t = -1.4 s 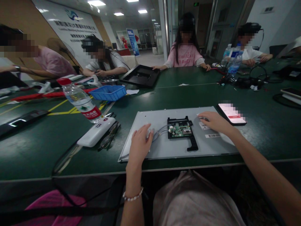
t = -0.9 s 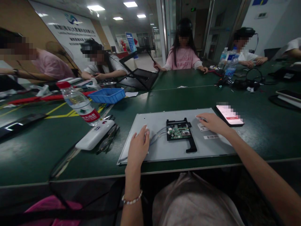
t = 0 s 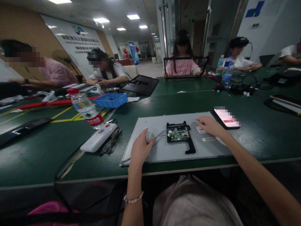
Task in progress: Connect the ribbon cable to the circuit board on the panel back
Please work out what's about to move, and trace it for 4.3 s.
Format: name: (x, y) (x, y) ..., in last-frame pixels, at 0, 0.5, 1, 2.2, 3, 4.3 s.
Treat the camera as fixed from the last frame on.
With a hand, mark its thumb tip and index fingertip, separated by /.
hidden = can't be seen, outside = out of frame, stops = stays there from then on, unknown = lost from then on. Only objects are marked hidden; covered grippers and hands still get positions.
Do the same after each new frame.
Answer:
small white tape piece: (196, 121) (196, 121) (196, 121) (175, 115) (170, 122) (171, 122)
left hand: (153, 138)/(149, 129) (151, 131)/(149, 122) (171, 125)/(173, 115) (168, 143)/(172, 121) (168, 143)/(172, 121) (182, 144)/(187, 124)
right hand: (198, 123)/(194, 120) (199, 123)/(194, 121) (199, 122)/(196, 122) (177, 119)/(174, 119) (174, 123)/(173, 124) (200, 129)/(197, 128)

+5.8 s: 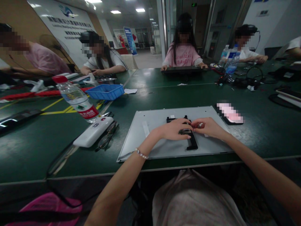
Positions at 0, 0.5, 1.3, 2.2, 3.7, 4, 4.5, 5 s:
long white tape strip: (146, 128) (146, 128) (146, 128) (155, 132) (153, 133) (153, 134) (156, 135) (159, 140)
left hand: (191, 138)/(195, 132) (190, 138)/(195, 132) (156, 112)/(157, 108) (154, 127)/(154, 126) (155, 140)/(158, 134) (156, 138)/(156, 133) (158, 139)/(156, 131) (163, 142)/(163, 133)
right hand: (195, 130)/(191, 127) (195, 130)/(193, 129) (198, 125)/(194, 125) (194, 128)/(187, 123) (158, 154)/(155, 145) (156, 172)/(156, 145) (161, 168)/(160, 148) (198, 137)/(193, 130)

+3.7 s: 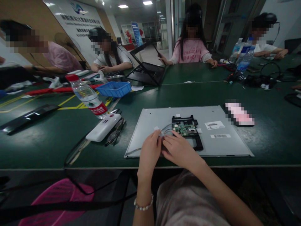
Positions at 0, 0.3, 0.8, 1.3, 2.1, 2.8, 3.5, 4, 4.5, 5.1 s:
long white tape strip: (159, 132) (159, 133) (161, 133) (164, 139) (157, 122) stops
small white tape piece: (178, 116) (178, 116) (178, 116) (178, 116) (178, 116) (177, 115) (202, 114) (203, 115) (203, 115) (194, 111)
small white tape piece: (199, 131) (199, 131) (199, 131) (199, 131) (207, 124) stops
left hand: (160, 138)/(163, 133) (161, 137)/(161, 131) (163, 137)/(161, 129) (168, 141)/(168, 132) (157, 129)/(160, 129) (158, 131)/(161, 130) (159, 132)/(162, 130) (160, 131)/(162, 127) (188, 138)/(188, 126) (187, 138)/(186, 127)
right hand: (163, 152)/(160, 143) (160, 169)/(161, 144) (165, 166)/(165, 147) (204, 138)/(199, 130) (213, 125)/(208, 124) (179, 117)/(177, 117) (206, 115)/(203, 116) (209, 119)/(206, 116) (207, 119)/(203, 117) (196, 112)/(193, 112)

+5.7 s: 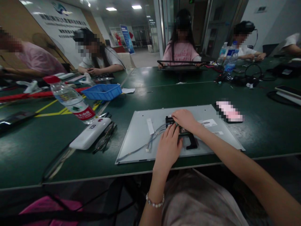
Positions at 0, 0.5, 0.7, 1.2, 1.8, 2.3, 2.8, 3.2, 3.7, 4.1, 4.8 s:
small white tape piece: (200, 123) (200, 123) (200, 123) (200, 122) (194, 125) (193, 127) (193, 129) (198, 126) (200, 124) (195, 129) (203, 124)
right hand: (174, 117)/(174, 119) (183, 116)/(180, 116) (200, 120)/(196, 115) (203, 125)/(200, 122) (199, 127)/(195, 126) (197, 130)/(193, 130) (196, 132)/(193, 131) (202, 129)/(197, 128) (204, 128)/(198, 126) (199, 132)/(193, 129) (208, 126)/(204, 125)

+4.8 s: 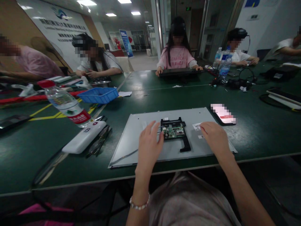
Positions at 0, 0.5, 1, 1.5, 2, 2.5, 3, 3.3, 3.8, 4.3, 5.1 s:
long white tape strip: (144, 126) (144, 126) (145, 129) (147, 134) (150, 136) (149, 139) (148, 141) (149, 142) (148, 141) stops
left hand: (163, 133)/(162, 124) (149, 138)/(148, 131) (147, 137)/(150, 132) (151, 143)/(153, 138) (153, 138)/(152, 131) (150, 144)/(149, 132) (153, 142)/(151, 133) (147, 143)/(150, 134) (150, 144)/(148, 135) (160, 140)/(163, 131) (188, 143)/(187, 133)
right hand: (202, 129)/(198, 128) (203, 132)/(196, 129) (201, 134)/(194, 130) (201, 133)/(195, 130) (200, 133)/(194, 130) (197, 134)/(192, 130) (201, 134)/(196, 130) (202, 134)/(197, 131) (202, 134)/(196, 129) (200, 132)/(196, 127) (197, 118)/(193, 116)

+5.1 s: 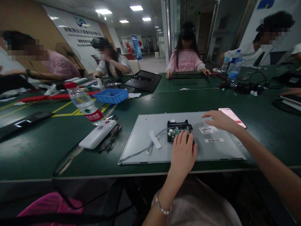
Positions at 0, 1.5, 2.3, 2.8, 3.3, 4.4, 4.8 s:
small white tape piece: (173, 121) (195, 117) (182, 122) stops
small white tape piece: (202, 129) (202, 129) (202, 129) (202, 129) (202, 129) (194, 133) (193, 134)
right hand: (205, 121)/(200, 118) (197, 118)/(195, 119) (184, 122)/(184, 125) (182, 122)/(182, 124) (187, 118)/(184, 118) (197, 132)/(194, 132) (194, 135)/(193, 135)

